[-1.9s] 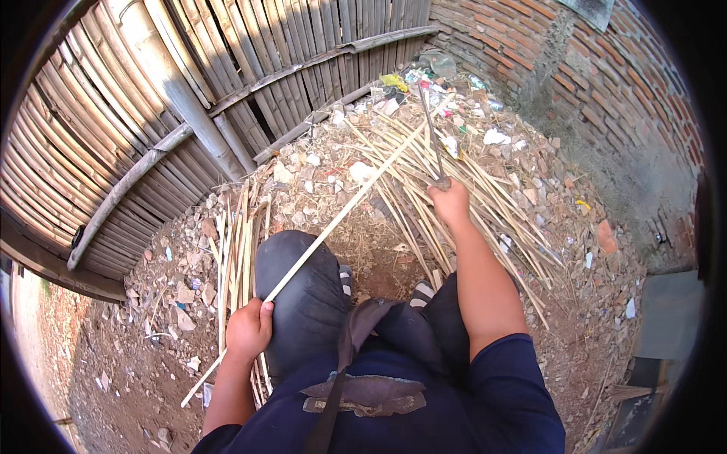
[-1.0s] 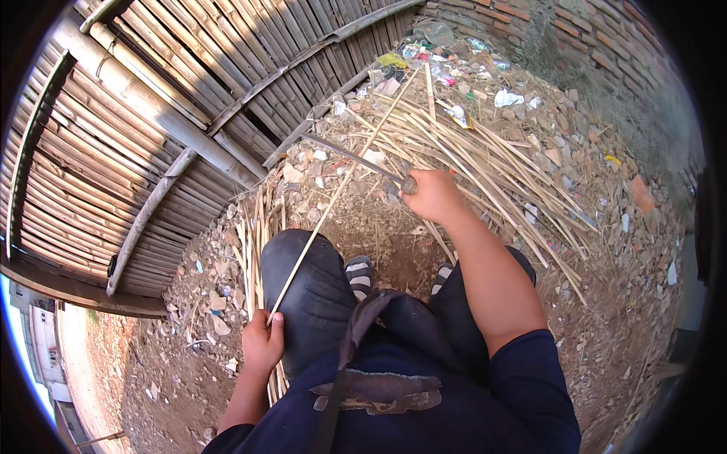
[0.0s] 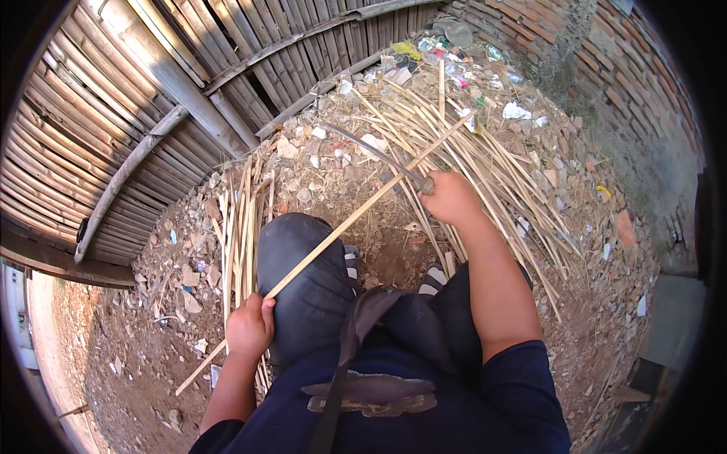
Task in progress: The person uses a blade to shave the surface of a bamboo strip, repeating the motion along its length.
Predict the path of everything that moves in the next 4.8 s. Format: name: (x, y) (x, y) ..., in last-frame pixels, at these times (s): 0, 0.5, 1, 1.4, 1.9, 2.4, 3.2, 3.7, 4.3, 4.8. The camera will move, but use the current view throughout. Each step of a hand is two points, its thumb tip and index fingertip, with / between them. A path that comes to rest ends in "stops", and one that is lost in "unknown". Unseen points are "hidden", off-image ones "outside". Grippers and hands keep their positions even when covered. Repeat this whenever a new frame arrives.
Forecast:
long bamboo strip: (324, 244) (320, 248) (325, 234) (321, 234) (313, 255) (315, 262) (322, 245) (316, 258) stops
machete with wooden handle: (383, 157) (383, 164) (391, 156) (359, 179) (376, 182) (364, 199) (354, 194) (346, 203) (377, 168) (359, 176)
right hand: (423, 197)/(429, 190) (419, 203)/(427, 189) (425, 195)/(436, 185) (411, 211)/(421, 198) (421, 217)/(427, 201) (411, 228)/(412, 204) (400, 218)/(413, 206) (405, 223)/(406, 212) (414, 202)/(415, 188) (405, 214)/(405, 203)

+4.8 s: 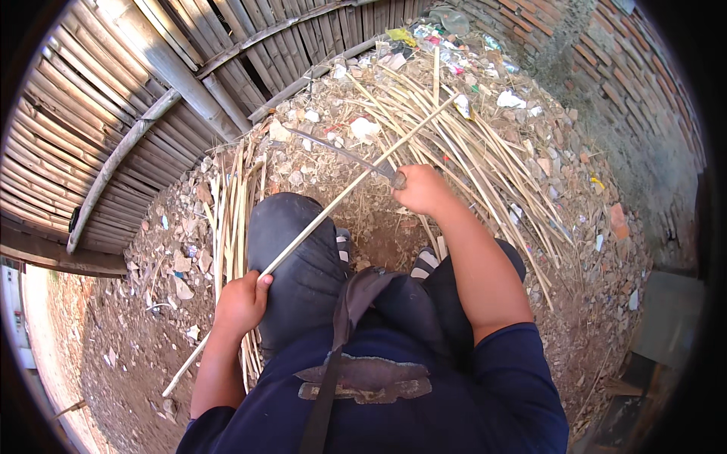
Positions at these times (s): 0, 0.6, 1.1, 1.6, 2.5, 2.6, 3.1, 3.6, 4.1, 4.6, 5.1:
long bamboo strip: (304, 235) (304, 236) (310, 229) (310, 232) (309, 232) (312, 230) (312, 230) (316, 228) (314, 228) (318, 223) (315, 220)
machete with wooden handle: (352, 157) (363, 153) (368, 156) (376, 161) (382, 147) (381, 150) (377, 145) (351, 173) (349, 176) (377, 144) (405, 124)
right hand: (398, 195)/(399, 185) (404, 189)/(411, 174) (413, 187)/(423, 169) (426, 192)/(436, 181) (429, 186)/(439, 179) (429, 188)/(437, 180) (423, 186)/(427, 178) (415, 198)/(417, 186) (416, 196)/(418, 186) (426, 180)/(428, 170) (433, 174)/(437, 168)

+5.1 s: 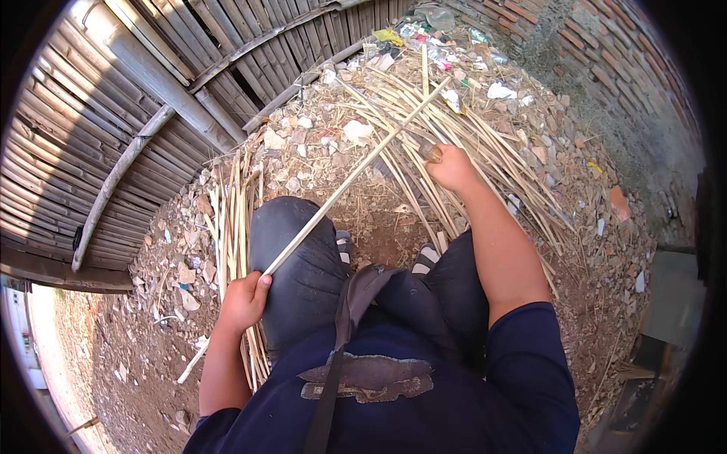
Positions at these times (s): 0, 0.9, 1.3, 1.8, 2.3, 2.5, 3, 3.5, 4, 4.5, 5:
long bamboo strip: (311, 224) (312, 234) (313, 230) (314, 228) (320, 222) (320, 223) (316, 225) (314, 230) (314, 223) (170, 291) (163, 340)
machete with wooden handle: (393, 124) (352, 148) (370, 138) (365, 136) (345, 154) (372, 134) (380, 125) (371, 134) (410, 95) (425, 91) (429, 96)
left hand: (269, 278)/(258, 294) (262, 311)/(259, 328) (258, 309)/(255, 324) (260, 309)/(256, 324) (261, 309)/(260, 323) (261, 306)/(260, 320) (261, 304)/(255, 320) (258, 303)/(251, 318) (258, 306)/(253, 320) (182, 323)/(195, 328) (172, 352)/(181, 350)
right hand: (424, 170)/(428, 164) (410, 186)/(412, 176) (417, 177)/(420, 169) (414, 177)/(417, 168) (408, 184)/(410, 173) (417, 171)/(422, 166) (422, 167)/(423, 160) (421, 172)/(422, 165) (435, 152)/(439, 146) (444, 150)/(449, 150) (445, 150)/(453, 151)

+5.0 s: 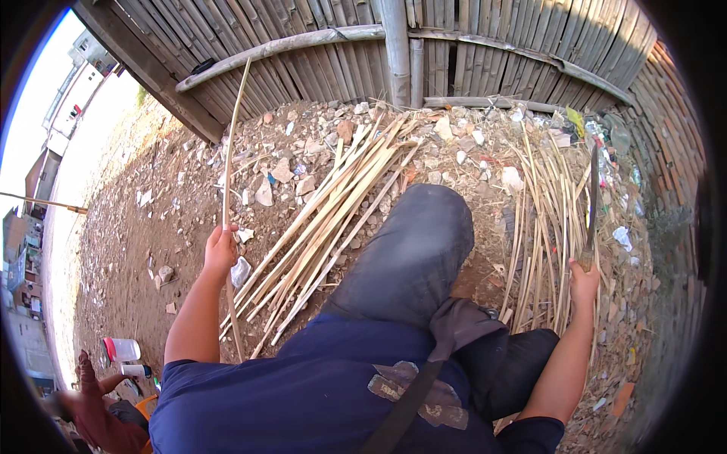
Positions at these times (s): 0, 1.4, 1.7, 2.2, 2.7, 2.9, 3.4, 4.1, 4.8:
long bamboo strip: (226, 210) (228, 244) (225, 226) (357, 154) (450, 238) (448, 234) (457, 240) (456, 227) (477, 228)
machete with wooden handle: (593, 207) (578, 211) (571, 209) (580, 209) (487, 226) (521, 202) (489, 214) (537, 198) (506, 203)
left hand: (226, 226)/(235, 230) (231, 277)/(235, 283) (230, 246)/(234, 251) (295, 246)/(294, 255) (377, 276)/(366, 277) (369, 274)/(360, 272) (368, 265)/(356, 268) (360, 256)/(349, 268) (373, 261)/(369, 245)
right hand: (572, 256)/(576, 262) (566, 262)/(568, 260) (562, 260)/(565, 258) (568, 257)/(572, 256) (527, 273)/(535, 268) (530, 262)/(535, 261) (528, 264)/(532, 264) (542, 258)/(546, 251) (533, 263)/(537, 257)

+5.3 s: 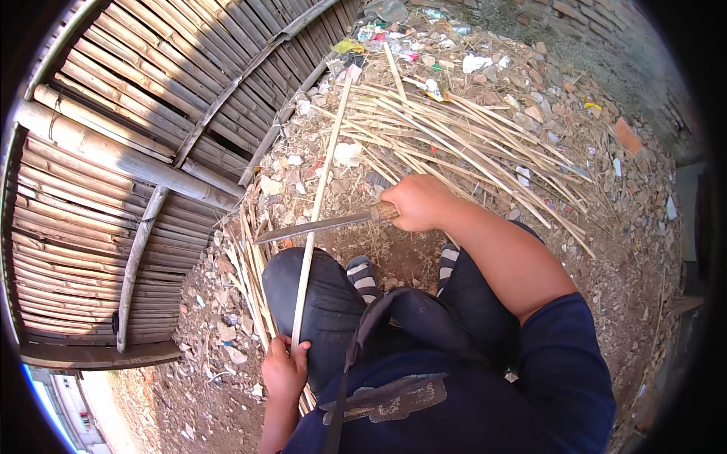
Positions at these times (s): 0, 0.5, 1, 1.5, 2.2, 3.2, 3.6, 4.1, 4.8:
long bamboo strip: (309, 245) (316, 263) (246, 295) (237, 374) (209, 376) (303, 259) (314, 273) (312, 280) (312, 288)
machete with wooden handle: (329, 224) (329, 222) (337, 190) (369, 147) (353, 159) (324, 222) (331, 195) (322, 212) (340, 183)
left hand: (302, 342)/(289, 344) (296, 341)/(292, 343) (255, 345)/(255, 353) (254, 391)/(262, 400) (205, 368)/(210, 367) (296, 339)/(292, 338) (297, 336)/(291, 334) (289, 339)/(285, 346) (289, 341)/(283, 343)
right hand: (401, 219)/(397, 211) (401, 220)/(399, 212) (402, 206)/(406, 194) (413, 178)/(423, 169) (409, 186)/(418, 174) (392, 223)/(397, 210) (396, 215)/(394, 204) (392, 221)/(390, 213) (402, 208)/(399, 199)

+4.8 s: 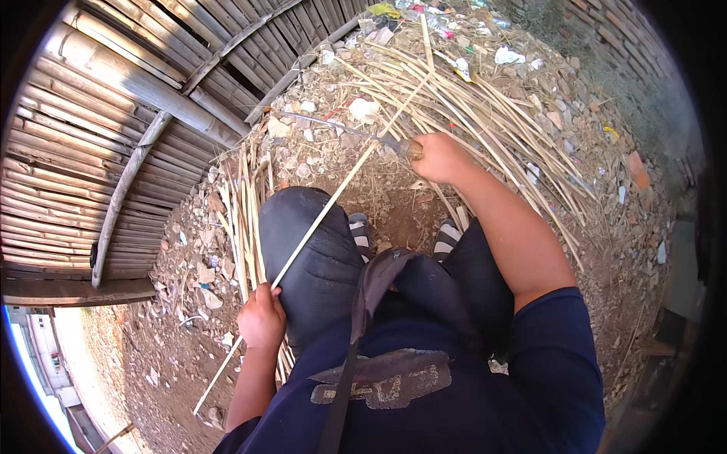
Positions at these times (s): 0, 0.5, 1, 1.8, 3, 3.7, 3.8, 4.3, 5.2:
long bamboo strip: (307, 237) (305, 233) (314, 225) (308, 234) (319, 229) (310, 237) (315, 229) (318, 222) (308, 220)
machete with wooden handle: (357, 133) (338, 148) (359, 133) (392, 107) (354, 145) (393, 97) (343, 149) (389, 103) (396, 94)
right hand: (416, 171)/(413, 161) (412, 171)/(407, 158) (428, 161)/(427, 148) (434, 152)/(434, 143) (421, 168)/(423, 152) (434, 144)/(436, 134) (416, 170)/(419, 161) (436, 146)/(436, 139) (435, 137)/(436, 131)

